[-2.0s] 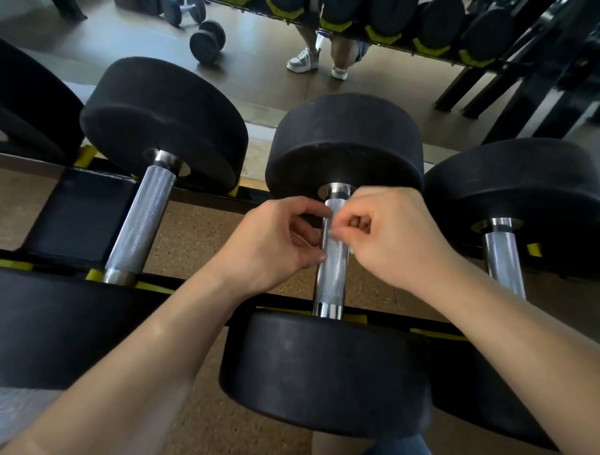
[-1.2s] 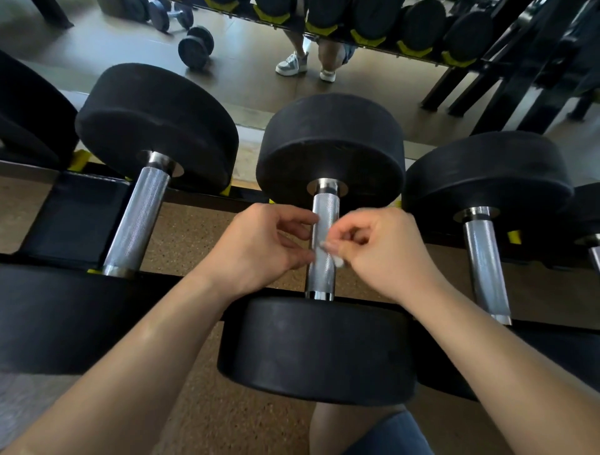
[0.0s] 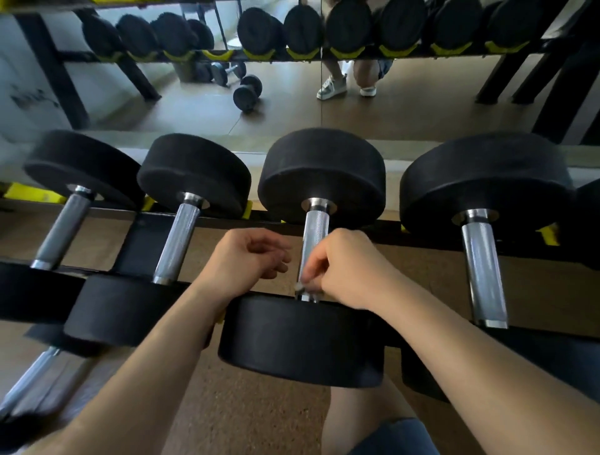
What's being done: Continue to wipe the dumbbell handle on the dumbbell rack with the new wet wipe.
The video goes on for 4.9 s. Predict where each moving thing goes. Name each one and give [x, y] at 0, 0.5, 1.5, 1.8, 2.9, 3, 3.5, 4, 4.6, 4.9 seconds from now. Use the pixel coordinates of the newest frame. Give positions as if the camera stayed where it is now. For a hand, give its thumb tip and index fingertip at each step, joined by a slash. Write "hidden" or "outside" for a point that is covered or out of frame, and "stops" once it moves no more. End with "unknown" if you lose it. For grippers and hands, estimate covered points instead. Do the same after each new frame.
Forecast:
small crumpled wet wipe: [304, 290] [255, 230] [84, 253] [98, 225] [157, 234] [158, 235] [169, 232] [160, 258] [164, 253] [169, 213]
left hand: [281, 255]/[291, 247] [251, 236]/[264, 247] [56, 259]/[63, 263] [77, 214]/[79, 232] [164, 240]/[166, 233] [157, 238]/[163, 233] [139, 254]/[141, 241] [143, 257]/[144, 253] [145, 257]/[148, 236] [171, 215]/[176, 201]
right hand: [306, 274]/[299, 273] [249, 233]/[250, 222] [87, 259]/[95, 249] [113, 233]/[103, 223] [158, 225]/[169, 217] [164, 224]/[165, 220] [168, 223]/[165, 219] [159, 247]/[155, 250] [166, 249]/[158, 251] [178, 211]/[177, 199]

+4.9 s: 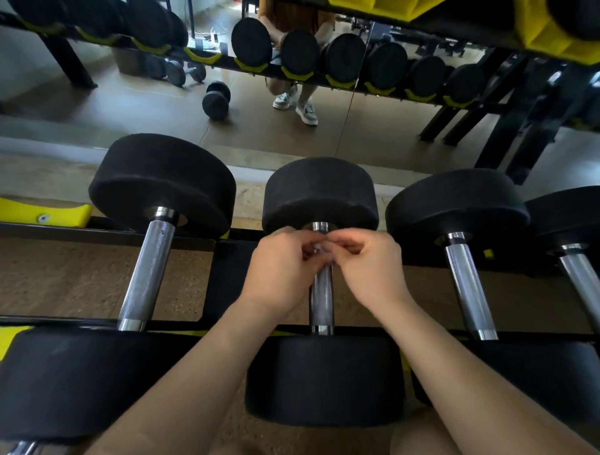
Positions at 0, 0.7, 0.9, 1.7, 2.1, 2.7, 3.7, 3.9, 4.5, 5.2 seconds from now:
small crumpled wet wipe: [319, 247] hidden hidden [332, 277] [329, 314] hidden [329, 245] [331, 250] [336, 266] [342, 286]
left hand: [332, 250]/[332, 234] [342, 249]/[336, 250] [336, 237]/[337, 238] [318, 325]/[320, 327] [315, 326]/[320, 323] [297, 313]/[302, 319] [328, 244]/[330, 242] [331, 246]/[337, 246] [342, 273]/[337, 275] [348, 282]/[342, 278]
right hand: [328, 245]/[323, 231] [350, 256]/[338, 243] [347, 263]/[337, 233] [325, 274]/[329, 275] [316, 304]/[318, 301] [313, 314]/[309, 323] [341, 263]/[331, 246] [350, 262]/[342, 235] [342, 274]/[333, 267] [336, 291]/[336, 266]

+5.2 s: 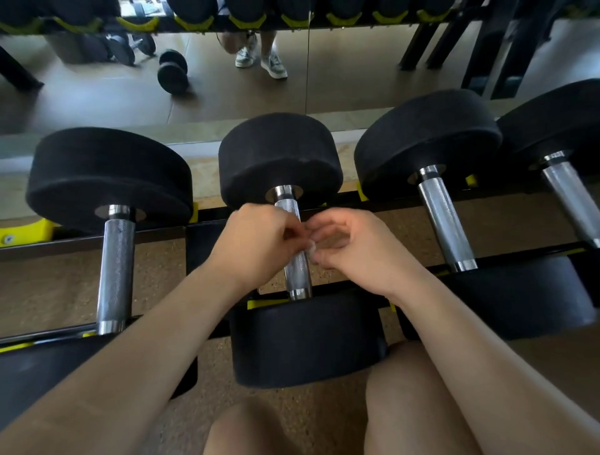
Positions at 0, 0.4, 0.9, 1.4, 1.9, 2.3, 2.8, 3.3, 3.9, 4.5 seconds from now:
small crumpled wet wipe: [310, 248] [299, 273] [292, 228] [285, 237] [285, 242] [271, 231] [282, 259] [278, 228] [273, 194] [301, 229]
left hand: [316, 243]/[311, 240] [296, 267]/[300, 262] [280, 229]/[292, 227] [280, 246]/[284, 229] [276, 265]/[286, 261] [297, 317]/[270, 312] [287, 327]/[273, 313] [277, 325]/[273, 310] [276, 325]/[274, 308] [281, 320]/[251, 329]
right hand: [304, 254]/[300, 229] [300, 267]/[296, 256] [296, 241]/[289, 220] [271, 244]/[283, 236] [275, 244]/[267, 237] [267, 233]/[277, 236] [271, 257]/[283, 257] [276, 274]/[278, 274] [280, 189]/[276, 193] [305, 223]/[299, 225]

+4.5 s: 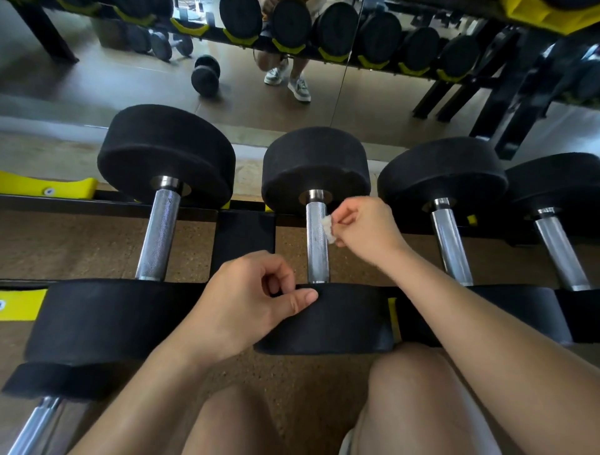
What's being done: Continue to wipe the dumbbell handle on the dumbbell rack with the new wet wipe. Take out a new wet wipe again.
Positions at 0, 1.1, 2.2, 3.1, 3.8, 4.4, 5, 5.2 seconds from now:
small crumpled wet wipe: [329, 229] [307, 204] [337, 235] [325, 273] outside hidden hidden hidden
left hand: [316, 295]/[289, 299] [320, 216]/[312, 230] [335, 184]/[311, 206] [321, 261]/[319, 260] outside unknown
right hand: [332, 225]/[329, 225] [313, 207]/[308, 202] [342, 226]/[337, 219] [313, 271]/[321, 270] outside/[401, 19] unknown

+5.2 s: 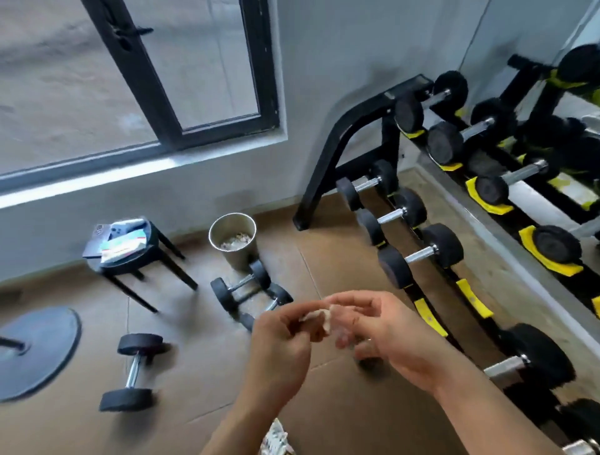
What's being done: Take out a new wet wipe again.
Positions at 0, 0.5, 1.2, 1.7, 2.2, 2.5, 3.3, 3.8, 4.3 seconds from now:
small crumpled wet wipe: [321, 318] [195, 211] hidden hidden hidden hidden hidden hidden hidden
left hand: [319, 321]/[339, 315] [200, 209]/[196, 213] [150, 207]/[155, 197] [110, 249]/[107, 241] [117, 254]/[105, 243] [113, 244]/[112, 243] [110, 242]/[109, 243] [115, 242]/[119, 243] [119, 251]/[124, 241]
right hand: [327, 316]/[320, 305] [195, 211]/[195, 211] [200, 184]/[197, 183] [126, 239]/[121, 232] [111, 236]/[123, 239] [122, 224]/[120, 223] [117, 244]/[118, 242] [123, 220]/[121, 220] [133, 224]/[128, 219]

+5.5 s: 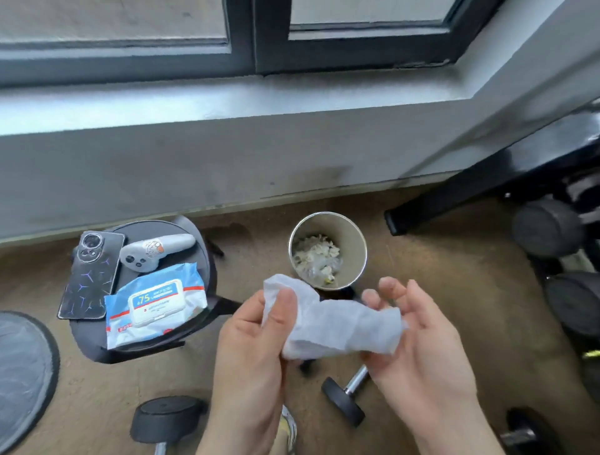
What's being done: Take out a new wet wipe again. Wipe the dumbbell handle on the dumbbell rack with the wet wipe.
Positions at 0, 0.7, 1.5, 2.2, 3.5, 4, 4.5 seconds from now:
large white wet wipe: [330, 325] hidden hidden hidden outside outside outside

